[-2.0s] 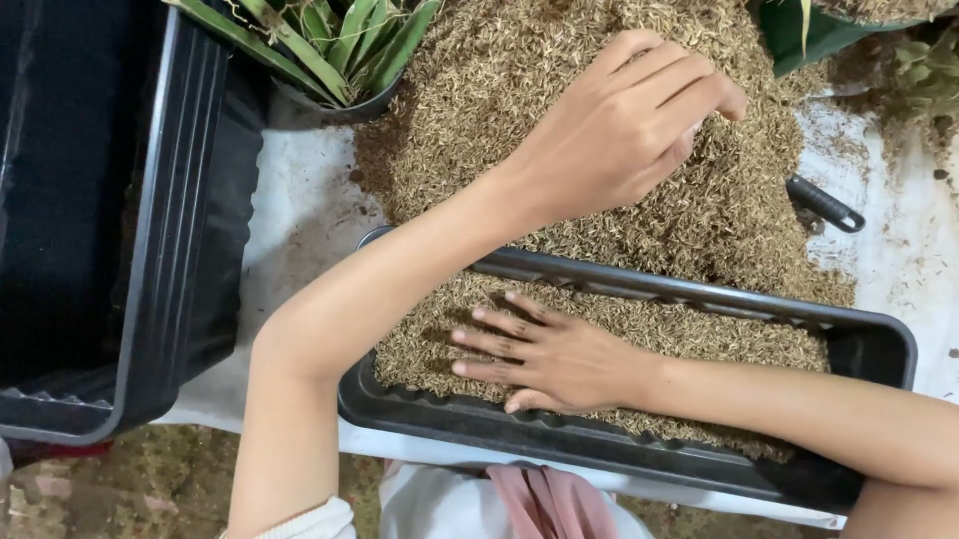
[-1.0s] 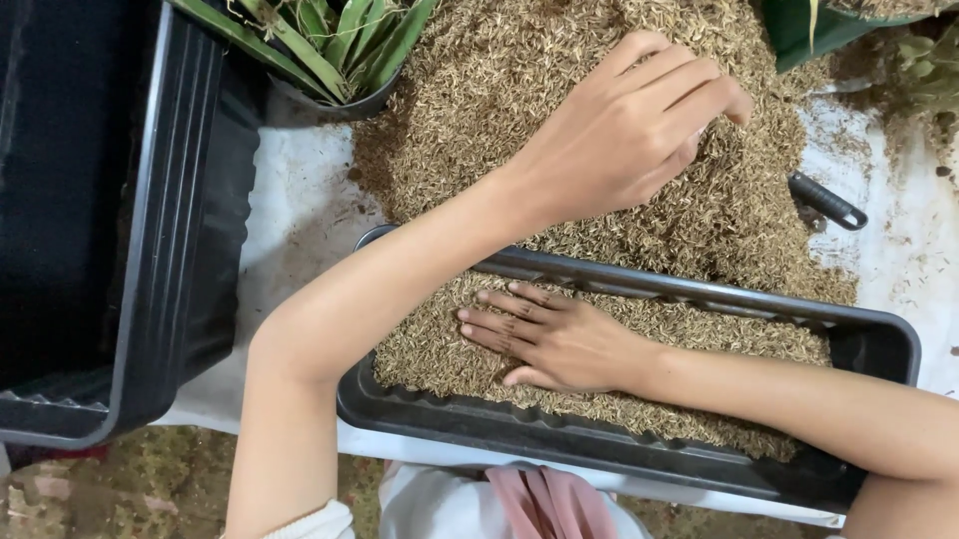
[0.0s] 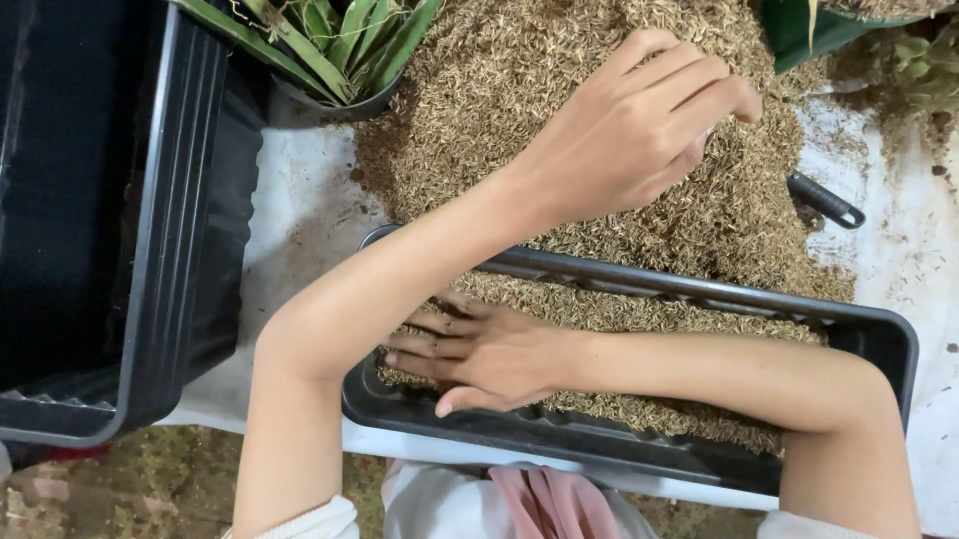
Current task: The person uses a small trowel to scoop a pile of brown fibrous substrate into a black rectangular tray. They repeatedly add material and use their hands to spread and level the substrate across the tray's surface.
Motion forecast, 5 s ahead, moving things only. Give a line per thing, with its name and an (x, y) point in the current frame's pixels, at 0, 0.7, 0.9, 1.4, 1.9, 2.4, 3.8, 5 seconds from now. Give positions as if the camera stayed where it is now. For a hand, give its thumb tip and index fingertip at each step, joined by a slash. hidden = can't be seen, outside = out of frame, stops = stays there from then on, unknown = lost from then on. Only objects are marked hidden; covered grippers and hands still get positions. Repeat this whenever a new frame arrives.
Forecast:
left hand: (700, 119)/(747, 110) (702, 118)/(748, 115) (696, 124)/(745, 115) (693, 123)/(737, 118) (748, 220)/(770, 221) (748, 423)/(800, 375) (763, 462)/(817, 441) (644, 451)/(687, 412)
right hand: (442, 415)/(392, 360) (556, 406)/(519, 334) (593, 401)/(562, 329) (641, 412)/(617, 336) (794, 417)/(786, 333) (888, 267)/(854, 238) (927, 248)/(866, 239) (862, 266)/(858, 266)

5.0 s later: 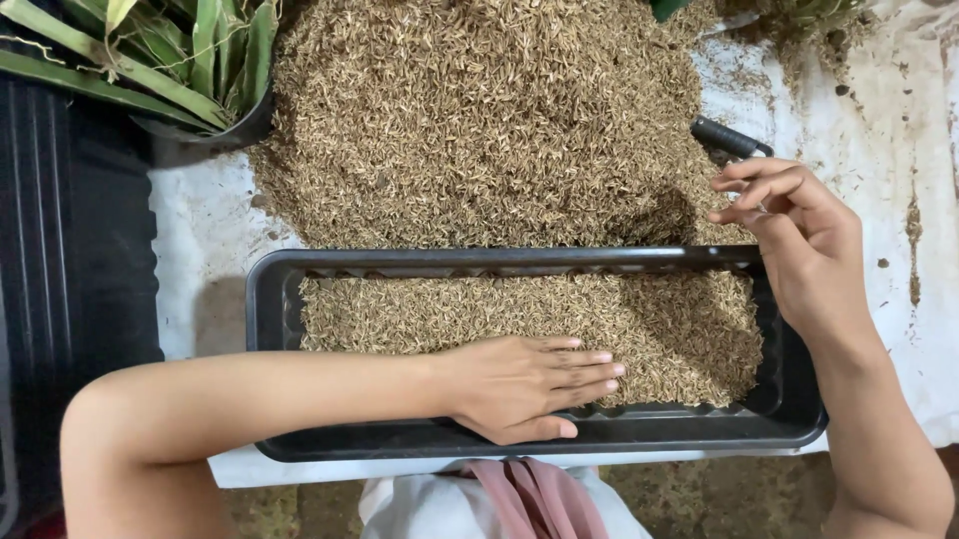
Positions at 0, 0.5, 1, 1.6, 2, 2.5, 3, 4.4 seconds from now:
small black garden trowel: (718, 135) (718, 135) (707, 129) (754, 83) (831, 113) (721, 139) (756, 126) (741, 157)
left hand: (571, 433)/(616, 384) (602, 421)/(642, 350) (602, 392)/(633, 325) (597, 384)/(627, 320) (593, 382)/(617, 319) (602, 367)/(629, 306) (589, 359)/(634, 309) (485, 133)/(554, 113)
right hand: (749, 208)/(741, 210) (755, 206)/(724, 214) (707, 140)/(725, 127) (765, 95)/(809, 80) (868, 152)/(890, 135) (711, 147)/(716, 126) (751, 130)/(760, 118) (782, 183)/(793, 158)

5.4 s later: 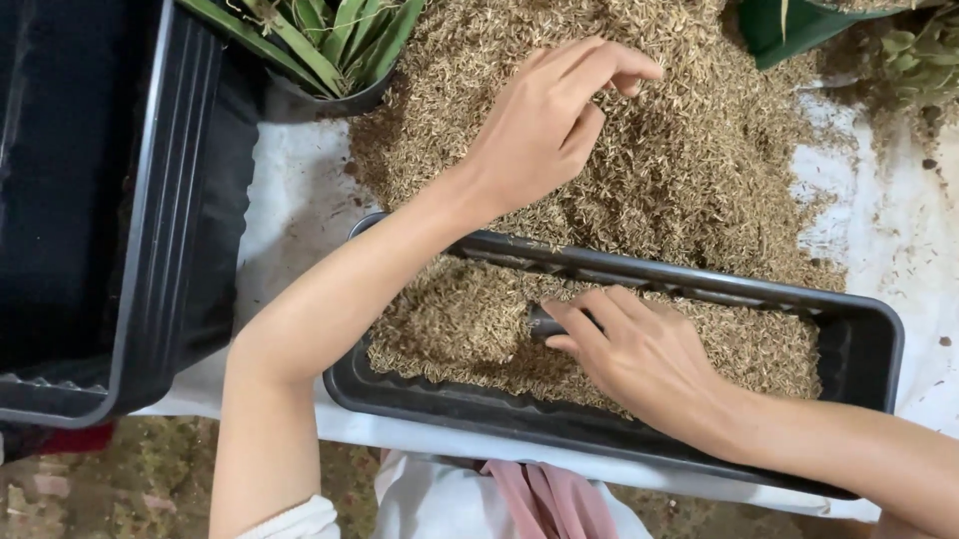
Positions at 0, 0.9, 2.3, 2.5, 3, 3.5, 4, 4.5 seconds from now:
small black garden trowel: (509, 317) (676, 309) (941, 209) (933, 237) (783, 152) (787, 155) (810, 156) (837, 136)
left hand: (587, 102)/(651, 77) (594, 123)/(663, 98) (605, 135)/(675, 104) (609, 144)/(678, 118) (609, 147)/(677, 122) (613, 151)/(681, 133) stops
right hand: (551, 336)/(558, 306) (739, 329)/(742, 303) outside outside (785, 148)/(786, 145) (789, 156)/(791, 148) (831, 158)/(827, 149) (882, 156)/(879, 148)

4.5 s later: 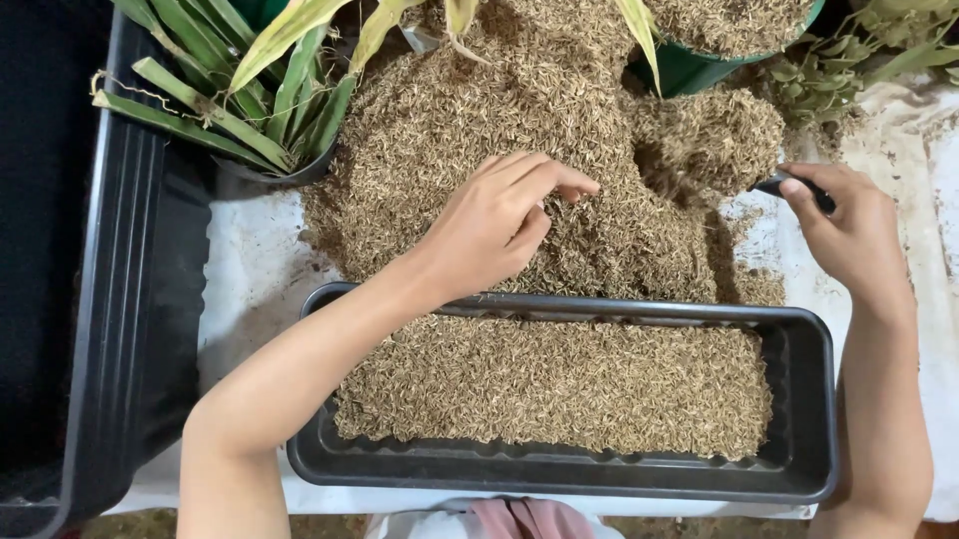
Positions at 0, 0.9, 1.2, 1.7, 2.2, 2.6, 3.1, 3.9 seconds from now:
small black garden trowel: (745, 165) (687, 291) (607, 359) (590, 371) (739, 345) (817, 331) (729, 227) (748, 210)
left hand: (537, 209)/(590, 189) (521, 191)/(574, 168) (523, 192)/(574, 170) (523, 192)/(573, 172) (527, 206)/(578, 185) (533, 215)/(584, 191) stops
right hand: (784, 180)/(782, 172) (738, 313)/(729, 283) (675, 374)/(657, 342) (669, 382)/(663, 351) unknown

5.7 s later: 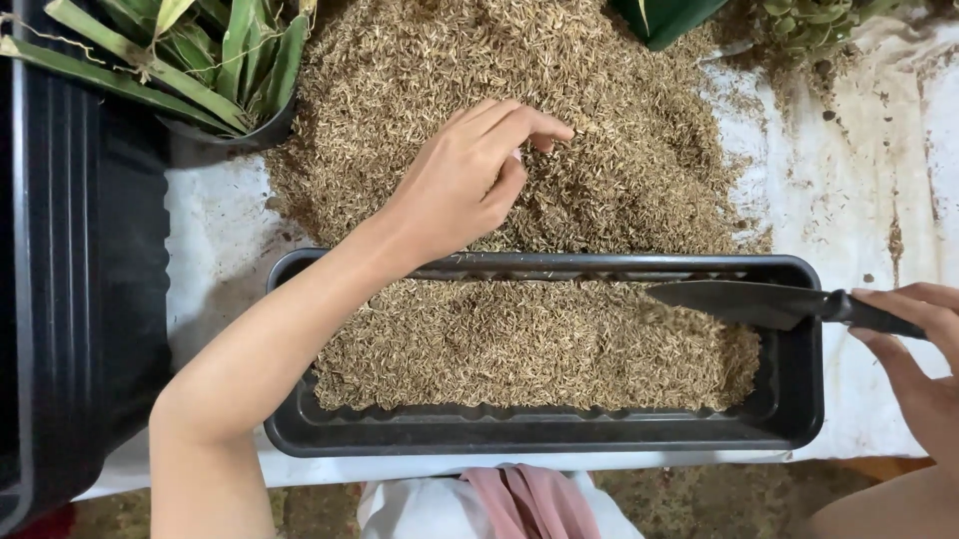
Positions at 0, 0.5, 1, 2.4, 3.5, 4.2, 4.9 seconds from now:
small black garden trowel: (779, 305) (824, 343) (858, 371) (774, 214) (724, 151) (763, 136) (659, 242)
left hand: (512, 160)/(563, 136) (515, 161)/(566, 134) (515, 168)/(568, 141) (519, 170)/(571, 146) (515, 158)/(565, 132) (511, 158)/(563, 132) (485, 122)/(539, 88)

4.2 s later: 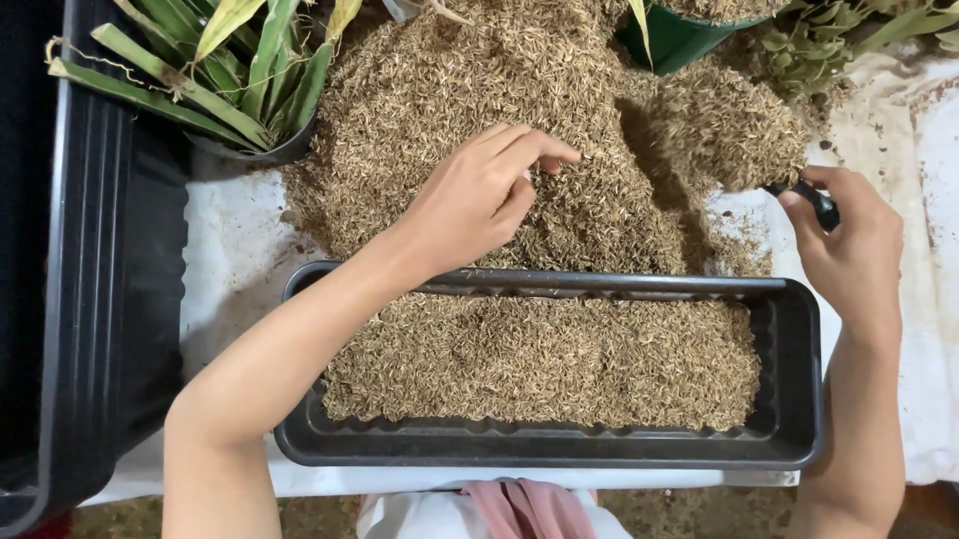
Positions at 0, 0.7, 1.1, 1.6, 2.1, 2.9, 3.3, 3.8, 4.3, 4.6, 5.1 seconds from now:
small black garden trowel: (761, 165) (661, 264) (492, 338) (506, 319) (851, 152) (711, 190) (716, 177) (726, 164) (732, 164) (700, 228) (618, 344)
left hand: (521, 181)/(571, 159) (497, 148)/(549, 118) (489, 136)/(534, 113) (492, 145)/(539, 122) (501, 155)/(549, 135) stops
right hand: (788, 195)/(804, 178) (708, 301)/(716, 266) (550, 351)/(551, 324) (579, 323)/(551, 309) (887, 215)/(904, 214) (711, 192)/(718, 182) (740, 189)/(743, 179) (756, 180)/(758, 169) (776, 192)/(781, 173) (750, 261)/(752, 235) (685, 353)/(671, 327)

